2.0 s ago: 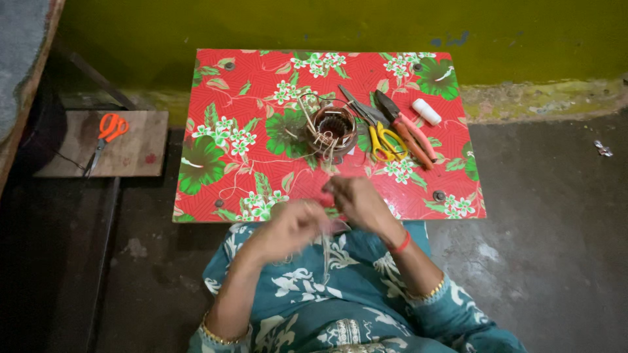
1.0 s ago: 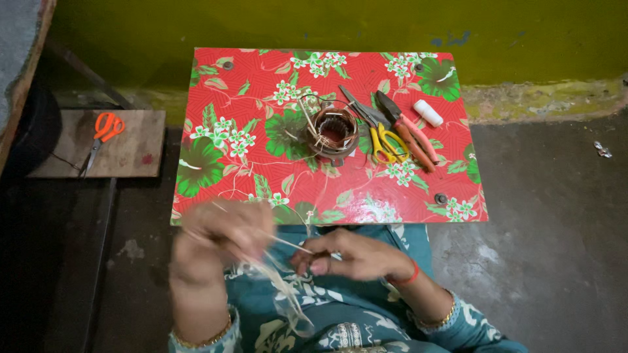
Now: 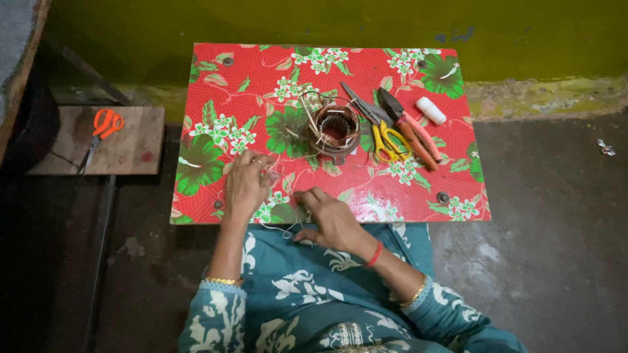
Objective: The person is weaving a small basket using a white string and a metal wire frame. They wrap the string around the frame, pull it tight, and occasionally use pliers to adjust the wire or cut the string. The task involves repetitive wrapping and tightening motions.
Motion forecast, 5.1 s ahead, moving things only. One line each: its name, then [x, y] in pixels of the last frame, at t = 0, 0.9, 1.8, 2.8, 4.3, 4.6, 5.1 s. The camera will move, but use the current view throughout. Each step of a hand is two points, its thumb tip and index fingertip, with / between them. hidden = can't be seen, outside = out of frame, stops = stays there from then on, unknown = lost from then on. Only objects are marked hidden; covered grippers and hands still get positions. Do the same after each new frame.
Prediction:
white string: [278, 201] [300, 178] [296, 181] [297, 180] [302, 177] [310, 165] [322, 160]
left hand: [274, 175]/[270, 160] [296, 195]/[290, 192] [281, 126]/[279, 125] [284, 126]/[280, 127] [284, 125]/[280, 128] [285, 123]/[280, 125] [328, 163]/[326, 129]
right hand: [297, 239]/[296, 197] [337, 198]/[327, 186] [333, 139]/[334, 129] [341, 116]/[347, 96] [339, 134]/[330, 116] [341, 120]/[338, 110] [336, 145]/[331, 126]

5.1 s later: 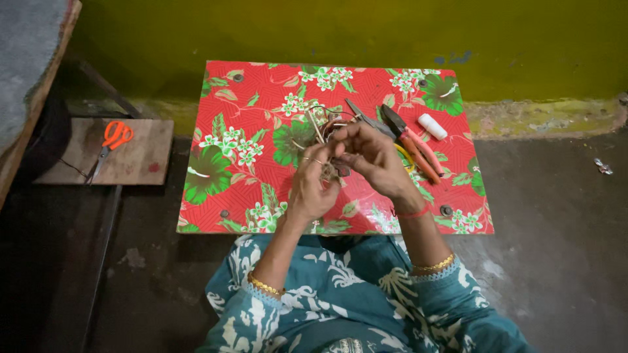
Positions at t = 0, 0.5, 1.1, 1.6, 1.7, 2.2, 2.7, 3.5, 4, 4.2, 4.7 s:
white string: [329, 171] [329, 165] [330, 161] [339, 164] [341, 164] [327, 167] [332, 170] [335, 163] [314, 171] [262, 171] [274, 185]
left hand: [334, 174]/[333, 141] [330, 172]/[322, 147] [347, 194]/[350, 163] [344, 174]/[339, 162] [345, 171]/[340, 159] [330, 197]/[333, 195] [374, 243]/[380, 230] [325, 170]/[318, 166] [292, 180]/[293, 182] [236, 180]/[235, 182] [367, 204]/[369, 172]
right hand: [342, 157]/[338, 139] [348, 173]/[343, 147] [359, 184]/[358, 187] [396, 191]/[380, 196] [403, 192]/[385, 195] [367, 190]/[372, 165] [352, 195]/[351, 187] [430, 211]/[430, 198] [500, 200]/[490, 196] [558, 185]/[542, 178] [520, 259]/[496, 242]

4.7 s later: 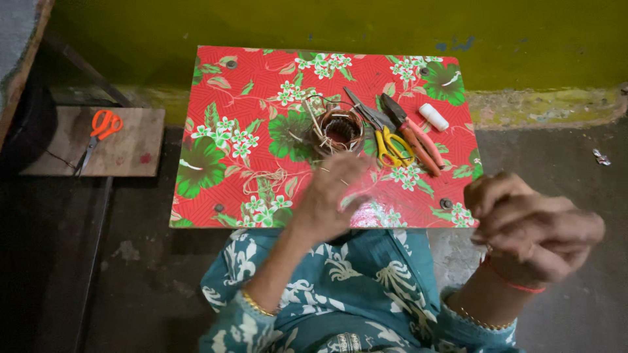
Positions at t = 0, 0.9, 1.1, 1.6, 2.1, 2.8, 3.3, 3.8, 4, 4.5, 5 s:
white string: [270, 181] [335, 170] [334, 166] [341, 169] [318, 169] [349, 155] [330, 178] [326, 179] [321, 174] stops
left hand: [367, 200]/[369, 166] [428, 333]/[416, 327] [380, 228]/[369, 228] [338, 162]/[341, 165] [291, 173]/[291, 168] [349, 187]/[334, 162] [335, 178]/[335, 169] [319, 181]/[323, 167] [314, 179]/[316, 169] [315, 177]/[321, 172] [316, 175]/[323, 171]
right hand: [527, 261]/[501, 242] [353, 174]/[345, 167] [351, 174]/[349, 168] [374, 216]/[373, 218] [433, 176]/[435, 168] [428, 217]/[425, 220] [408, 233]/[403, 230] [449, 141]/[451, 134] [463, 118]/[471, 114] [436, 136]/[443, 121] [329, 175]/[333, 165]

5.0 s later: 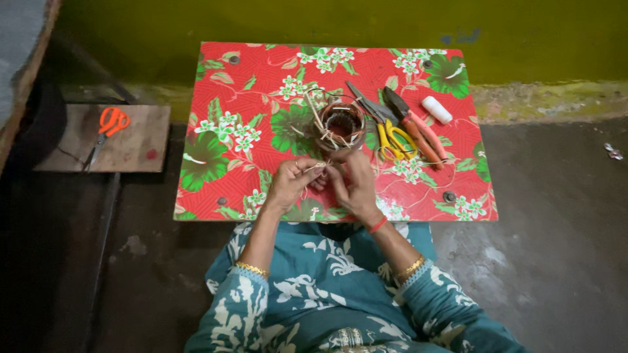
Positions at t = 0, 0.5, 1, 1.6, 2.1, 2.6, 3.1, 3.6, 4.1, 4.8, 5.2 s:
left hand: [318, 168]/[325, 165] [318, 169]/[326, 168] [318, 169]/[321, 160] [316, 164]/[319, 163] [319, 165]/[320, 165] [318, 164]/[319, 165] [319, 165]/[319, 166] [315, 162]/[318, 165] [320, 165]/[321, 165] [317, 163]/[318, 158] [304, 158]/[308, 158]

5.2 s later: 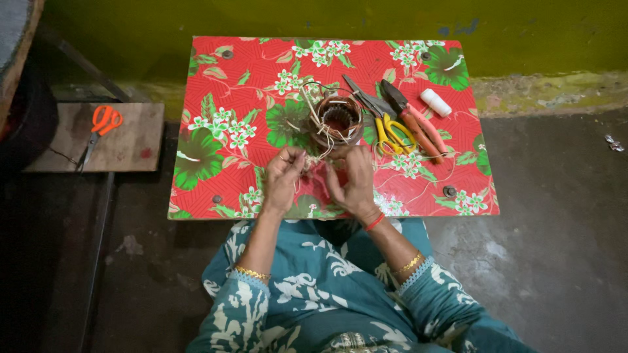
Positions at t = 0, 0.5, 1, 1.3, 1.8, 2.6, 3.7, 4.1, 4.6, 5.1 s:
white string: [311, 162] [308, 161] [309, 164] [312, 164] [322, 164] [327, 163] [329, 159] [337, 156] [373, 137] [340, 157]
left hand: [301, 154]/[305, 154] [298, 154]/[300, 154] [298, 155]/[296, 159] [304, 155]/[301, 158] [313, 161]/[312, 155] [321, 149]/[323, 152] [303, 152]/[303, 155] [321, 158]/[327, 165] [303, 149]/[311, 159] [304, 156]/[308, 158]
right hand: [328, 164]/[335, 157] [329, 162]/[335, 160] [343, 157]/[346, 153] [347, 155]/[350, 155] [340, 158]/[344, 159] [346, 158]/[350, 158] [344, 156]/[347, 153] [358, 136]/[357, 143] [428, 125]/[424, 126] [374, 148]/[390, 139]

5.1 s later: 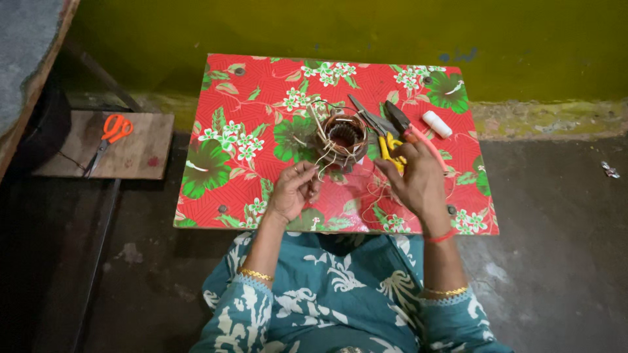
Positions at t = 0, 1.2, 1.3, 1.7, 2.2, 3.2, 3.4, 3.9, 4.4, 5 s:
white string: [343, 172] [383, 188] [398, 195] [380, 201] [368, 191] [375, 180] [344, 169] [329, 172] [366, 167] [365, 172]
left hand: [308, 170]/[312, 172] [341, 182]/[328, 148] [344, 191]/[341, 163] [266, 167]/[258, 168] [273, 154]/[275, 149] [290, 169]/[269, 151] [371, 183]/[363, 157] [295, 170]/[280, 163] [352, 170]/[359, 167] [352, 169]/[355, 174]
right hand: [377, 164]/[393, 156] [349, 190]/[346, 186] [349, 199]/[345, 194] [431, 155]/[431, 149] [402, 160]/[404, 155] [380, 161]/[382, 154] [363, 170]/[365, 165] [383, 160]/[382, 154] [381, 172]/[375, 137] [375, 180]/[369, 142]

